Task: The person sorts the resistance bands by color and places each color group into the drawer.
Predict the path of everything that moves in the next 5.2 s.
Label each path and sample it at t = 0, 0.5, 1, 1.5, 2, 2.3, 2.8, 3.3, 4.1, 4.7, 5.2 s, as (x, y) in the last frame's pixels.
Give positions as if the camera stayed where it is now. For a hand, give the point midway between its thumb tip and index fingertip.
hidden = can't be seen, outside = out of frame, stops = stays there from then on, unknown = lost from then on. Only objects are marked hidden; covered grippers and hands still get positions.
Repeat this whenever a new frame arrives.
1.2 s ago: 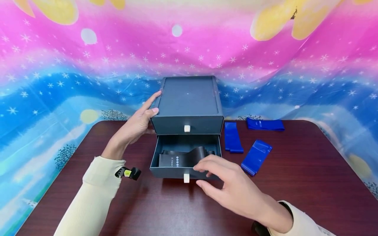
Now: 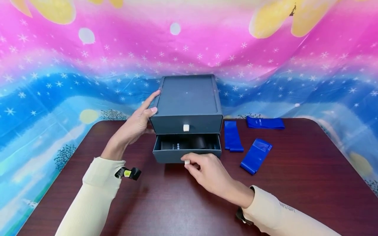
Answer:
grey drawer with white knob: (187, 151) (187, 143) (187, 141) stops
grey drawer with white knob: hidden (187, 154) (187, 154) (187, 154) (187, 154) (187, 156) (188, 167) (188, 170) stops
right hand: (184, 163) (186, 149) (188, 147) (191, 157) (188, 159) (188, 163) (187, 183) (187, 193) (238, 149) (262, 136) (263, 140)

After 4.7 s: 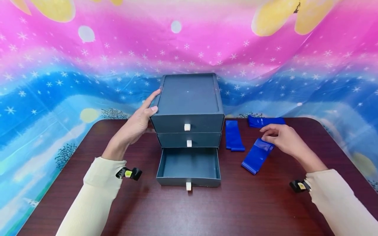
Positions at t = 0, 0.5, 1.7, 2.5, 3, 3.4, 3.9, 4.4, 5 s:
blue resistance band: (258, 156) (257, 155) (257, 158) (243, 150) (211, 150) (192, 158) (172, 160) (170, 165) (183, 167)
right hand: (264, 135) (265, 139) (266, 143) (251, 136) (214, 139) (193, 148) (171, 150) (172, 155) (195, 158)

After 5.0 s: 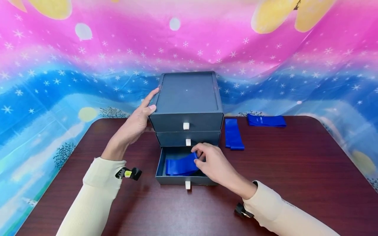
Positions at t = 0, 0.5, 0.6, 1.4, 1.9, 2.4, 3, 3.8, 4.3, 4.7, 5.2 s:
blue resistance band: (233, 134) (233, 134) (233, 134) (233, 134) (233, 134) (232, 132) (232, 132) (233, 137) (237, 146) (238, 150) (234, 150)
right hand: (194, 157) (203, 156) (205, 155) (237, 140) (236, 142) (232, 147) (231, 146) (234, 145) (241, 142) (244, 140) (238, 135)

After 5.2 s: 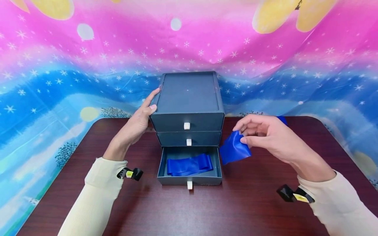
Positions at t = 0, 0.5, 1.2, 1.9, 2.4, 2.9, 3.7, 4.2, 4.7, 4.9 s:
blue resistance band: (234, 149) (204, 156) (168, 161) (177, 165) (191, 163) (193, 164) stops
right hand: (239, 135) (208, 143) (169, 148) (185, 155) (203, 156) (209, 156) (226, 149) (248, 133) (263, 124) (268, 122)

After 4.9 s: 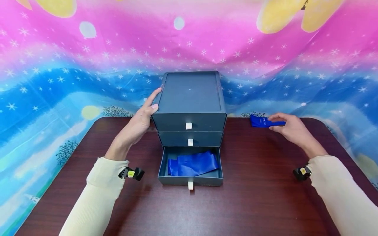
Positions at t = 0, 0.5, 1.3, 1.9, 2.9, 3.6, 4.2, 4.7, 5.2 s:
blue resistance band: (266, 122) (266, 122) (268, 122) (266, 123) (265, 128) (258, 134) (243, 142) (208, 154) (184, 158)
right hand: (271, 123) (280, 121) (284, 122) (282, 125) (271, 122) (266, 128) (250, 137) (212, 149) (181, 154)

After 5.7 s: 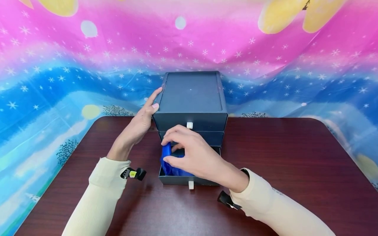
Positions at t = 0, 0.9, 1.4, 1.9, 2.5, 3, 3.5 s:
blue resistance band: (167, 159) (195, 166) stops
right hand: (165, 154) (202, 164) (209, 166) (211, 167) (203, 175) (193, 191) (190, 189)

